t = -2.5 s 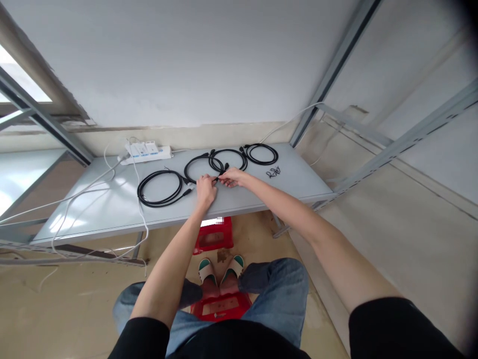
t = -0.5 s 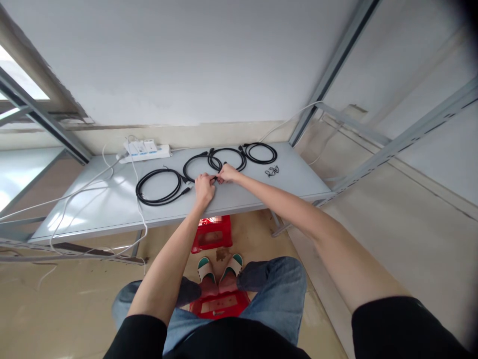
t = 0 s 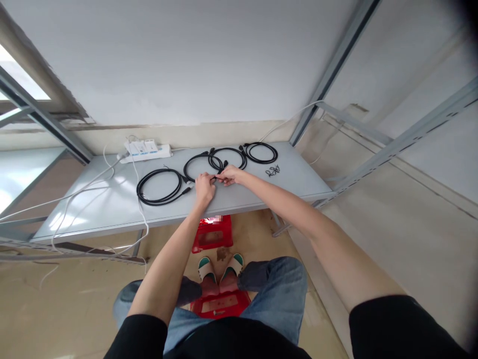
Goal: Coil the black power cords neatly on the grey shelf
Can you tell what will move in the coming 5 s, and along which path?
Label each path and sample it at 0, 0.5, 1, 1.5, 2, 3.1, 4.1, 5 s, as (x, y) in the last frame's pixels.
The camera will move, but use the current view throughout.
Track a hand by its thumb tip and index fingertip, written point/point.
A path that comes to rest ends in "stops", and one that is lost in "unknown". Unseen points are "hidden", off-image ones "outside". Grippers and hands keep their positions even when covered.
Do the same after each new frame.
right hand: (211, 178)/(217, 179) (215, 182)/(219, 180) (219, 178)/(218, 181) (215, 179)/(218, 181) (222, 177)/(220, 179) (219, 177)/(215, 177) (218, 180)/(216, 179) (218, 188)/(217, 192)

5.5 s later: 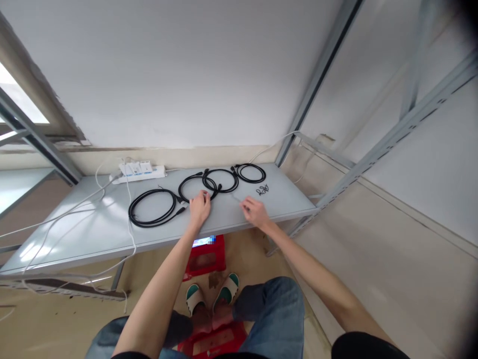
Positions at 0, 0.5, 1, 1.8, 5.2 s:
black twist tie: (237, 198) (267, 188) (267, 187) (265, 188) hidden
left hand: (207, 195)/(208, 195) (209, 204)/(214, 197) (209, 202)/(214, 198) (204, 205)/(211, 198) unknown
right hand: (242, 204)/(240, 209) (268, 187)/(264, 188) stops

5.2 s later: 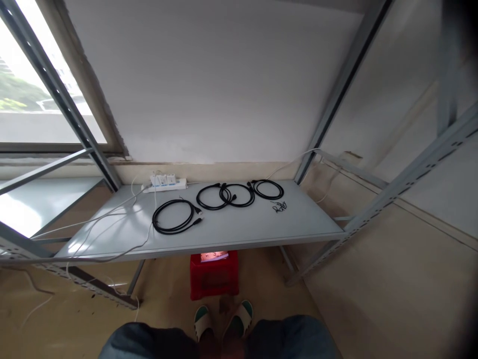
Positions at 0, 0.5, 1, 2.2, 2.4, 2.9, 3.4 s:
large coiled black power cord: (173, 216) (173, 216) (173, 216) (184, 200) (195, 194) (212, 199) (213, 201)

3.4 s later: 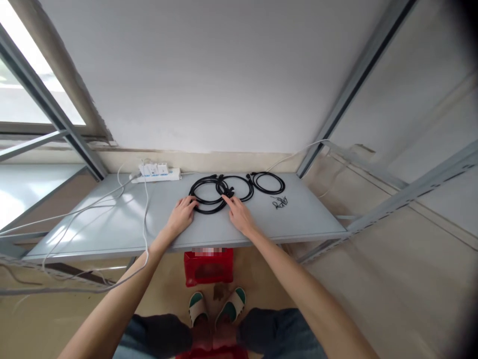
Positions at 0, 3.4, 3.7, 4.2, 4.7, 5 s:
left hand: (191, 209)/(199, 205) (194, 213)/(199, 211) (196, 215)/(201, 209) (206, 203)/(207, 202) (219, 201)/(210, 200) (215, 194)/(204, 199)

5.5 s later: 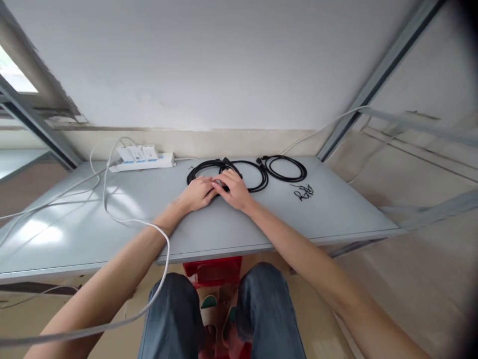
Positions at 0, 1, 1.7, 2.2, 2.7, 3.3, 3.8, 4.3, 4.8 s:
right hand: (213, 183)/(210, 184) (219, 181)/(223, 189) (223, 180)/(224, 187) (226, 177)/(225, 185) (224, 176)/(227, 177) (221, 178)/(225, 184) (224, 179)/(219, 186) (227, 181)/(223, 189) (226, 178)/(226, 182)

